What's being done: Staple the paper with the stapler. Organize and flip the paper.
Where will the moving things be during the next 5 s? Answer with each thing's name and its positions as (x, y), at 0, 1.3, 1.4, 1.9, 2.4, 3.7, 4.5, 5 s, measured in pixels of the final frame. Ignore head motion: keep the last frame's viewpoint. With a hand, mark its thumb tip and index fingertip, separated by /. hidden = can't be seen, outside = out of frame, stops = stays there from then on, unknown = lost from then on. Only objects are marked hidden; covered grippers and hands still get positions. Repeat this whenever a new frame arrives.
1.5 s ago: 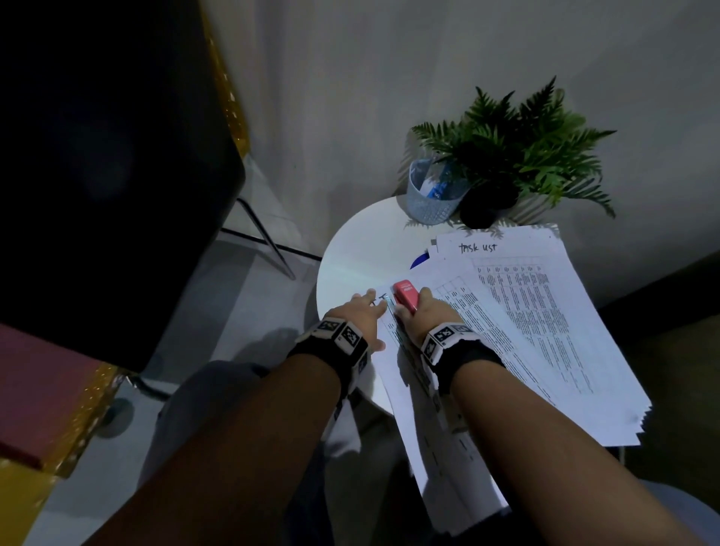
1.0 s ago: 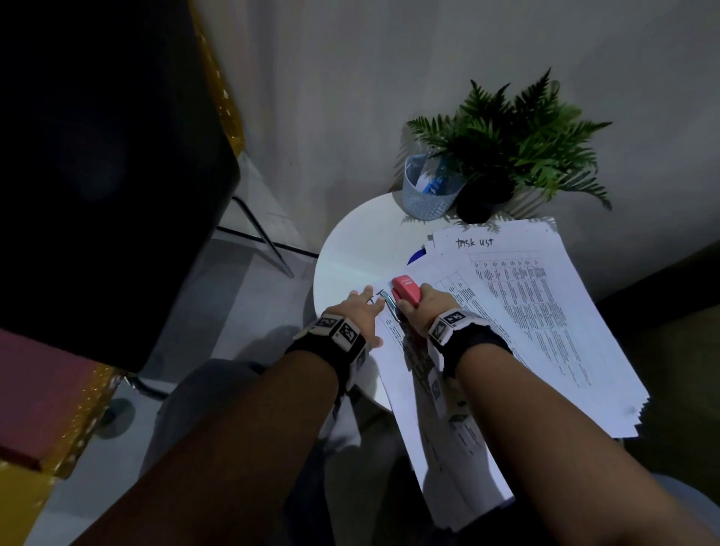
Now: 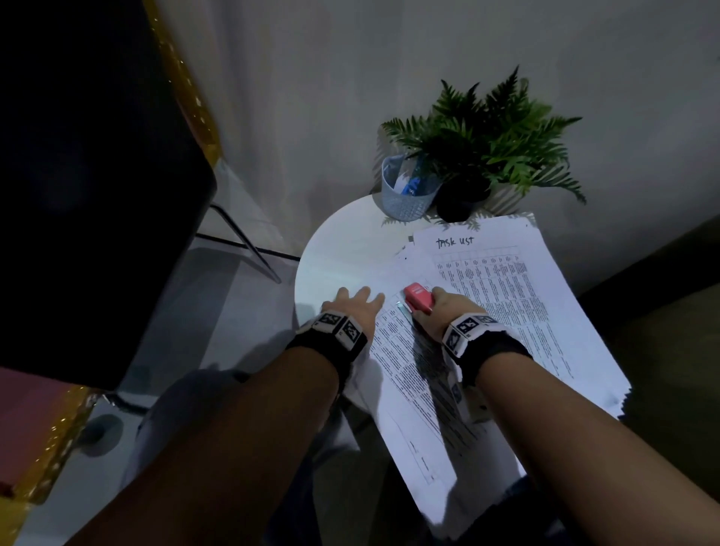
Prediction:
pink-red stapler: (422, 303) (412, 287) (414, 285) (413, 286) (411, 284) (415, 282) (502, 282) (518, 303)
printed paper sheets marked "I.T": (428, 388) (426, 391) (426, 390) (424, 384) (421, 381) (433, 380) (430, 370) (425, 378)
left hand: (354, 350)/(383, 295) (366, 336)/(385, 285) (367, 335)/(385, 284) (362, 335)/(386, 286) (363, 334)/(386, 284) (362, 343)/(384, 287) (372, 326)/(346, 288) (385, 313)/(387, 317)
right hand: (415, 310)/(433, 304) (407, 291)/(421, 292) (408, 292)/(423, 292) (408, 292)/(422, 291) (408, 291)/(422, 288) (405, 285)/(420, 281) (483, 282)/(511, 262) (415, 296)/(414, 302)

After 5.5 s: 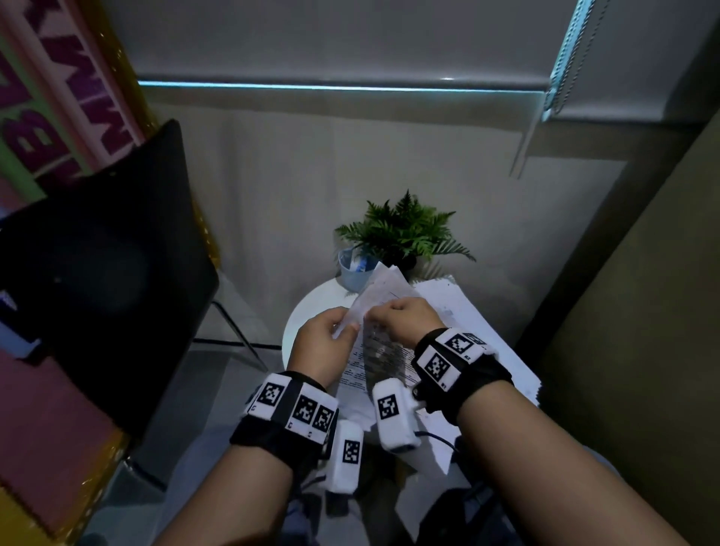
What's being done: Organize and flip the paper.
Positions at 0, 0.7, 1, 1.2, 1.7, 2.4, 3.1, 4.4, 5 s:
printed paper sheets marked "I.T": (380, 355) (382, 358) (389, 355) (389, 340) (384, 320) (363, 318) (374, 319) (379, 313) (384, 302)
left hand: (353, 321)/(362, 320) (359, 317)/(357, 339) (335, 315)/(340, 323) (326, 306)/(327, 316) (342, 293)/(349, 293) (349, 292)/(359, 290) (366, 326)/(372, 335) (335, 301)/(335, 303) (344, 282)/(342, 283)
right hand: (366, 314)/(371, 327) (395, 298)/(392, 305) (472, 292)/(471, 298) (530, 298)/(528, 304) (584, 319)/(582, 327) (359, 345)/(376, 353) (373, 337)/(375, 341) (558, 305)/(551, 312) (518, 286)/(510, 283)

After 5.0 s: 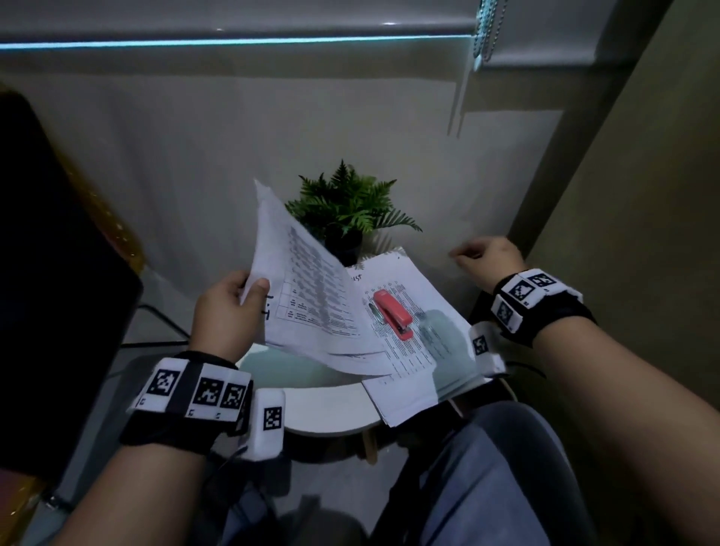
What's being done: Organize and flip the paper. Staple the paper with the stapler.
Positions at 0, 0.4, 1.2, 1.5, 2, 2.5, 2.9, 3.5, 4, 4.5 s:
printed paper sheets marked "I.T": (313, 293) (296, 256) (302, 298) (306, 292) (311, 288) (297, 294) (296, 321) (288, 356) (288, 354) (296, 357)
left hand: (261, 276)/(262, 277) (218, 207)/(209, 217) (233, 290)/(224, 278) (242, 294)/(227, 282) (248, 257)/(249, 256) (179, 282)/(166, 273) (213, 327)/(198, 323) (258, 281)/(238, 249) (288, 286)/(295, 273) (292, 292)/(299, 277)
right hand: (458, 256)/(450, 254) (341, 228)/(358, 173) (338, 264)/(347, 253) (333, 268)/(354, 250) (343, 232)/(336, 224) (381, 263)/(379, 255) (365, 304)/(370, 297) (354, 302)/(349, 296) (362, 263)/(372, 268) (381, 314)/(394, 307)

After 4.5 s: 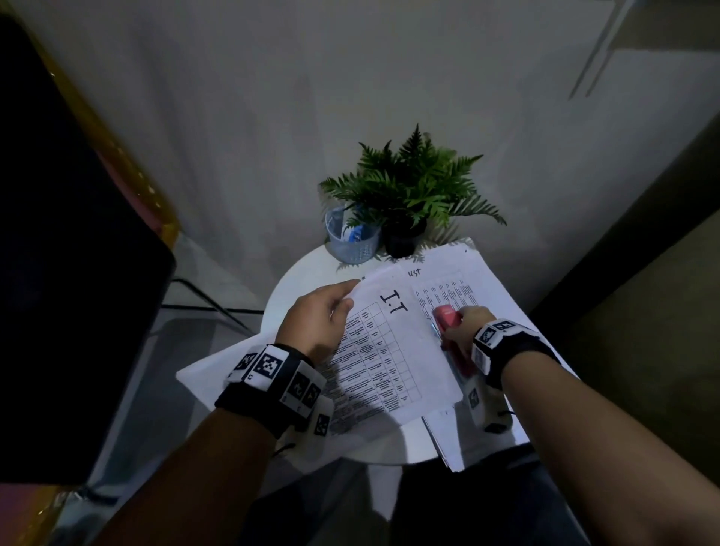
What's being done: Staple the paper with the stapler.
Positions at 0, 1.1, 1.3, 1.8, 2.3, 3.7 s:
pink-red stapler: (453, 334) (573, 369) (573, 384) (517, 350) (588, 339) (503, 328)
printed paper sheets marked "I.T": (343, 369) (343, 375) (351, 378) (359, 373) (359, 385) (451, 348)
left hand: (348, 299)/(357, 279) (357, 312)/(371, 284) (373, 319)/(386, 295) (390, 327)/(406, 300) (334, 329)/(331, 337) (308, 419)/(312, 366)
right hand: (446, 325)/(460, 316) (490, 234)/(511, 246) (492, 235)/(507, 245) (509, 212)/(466, 239) (544, 193)/(517, 220) (481, 297)/(500, 315)

